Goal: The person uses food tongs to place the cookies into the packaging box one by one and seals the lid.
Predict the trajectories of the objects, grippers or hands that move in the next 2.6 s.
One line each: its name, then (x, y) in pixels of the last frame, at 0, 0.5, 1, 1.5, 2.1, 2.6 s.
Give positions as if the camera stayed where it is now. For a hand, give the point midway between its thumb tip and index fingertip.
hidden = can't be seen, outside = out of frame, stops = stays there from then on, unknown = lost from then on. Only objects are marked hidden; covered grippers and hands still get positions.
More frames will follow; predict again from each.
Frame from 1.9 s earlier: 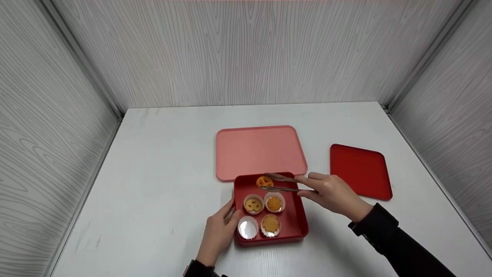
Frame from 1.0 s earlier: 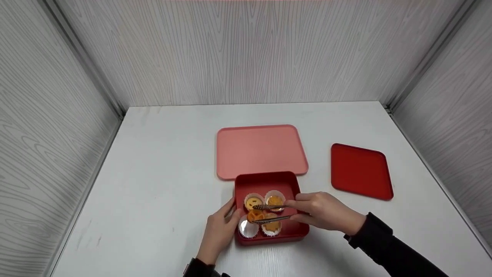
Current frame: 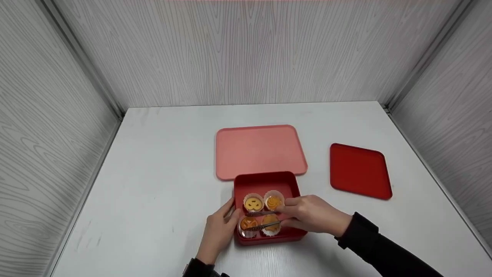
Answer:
metal food tongs: (276, 218) (273, 218) (273, 219) (275, 218) (295, 205) (318, 186)
right hand: (276, 216) (273, 217) (272, 217) (273, 216) (294, 204) (316, 185)

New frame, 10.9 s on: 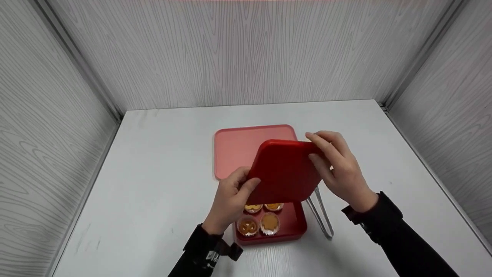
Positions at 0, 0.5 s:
left hand: (258, 174) (244, 167)

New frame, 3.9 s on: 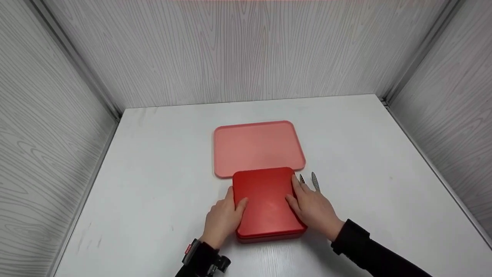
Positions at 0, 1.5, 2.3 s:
left hand: (237, 190) (257, 189) (257, 186)
right hand: (286, 182) (274, 187) (272, 185)

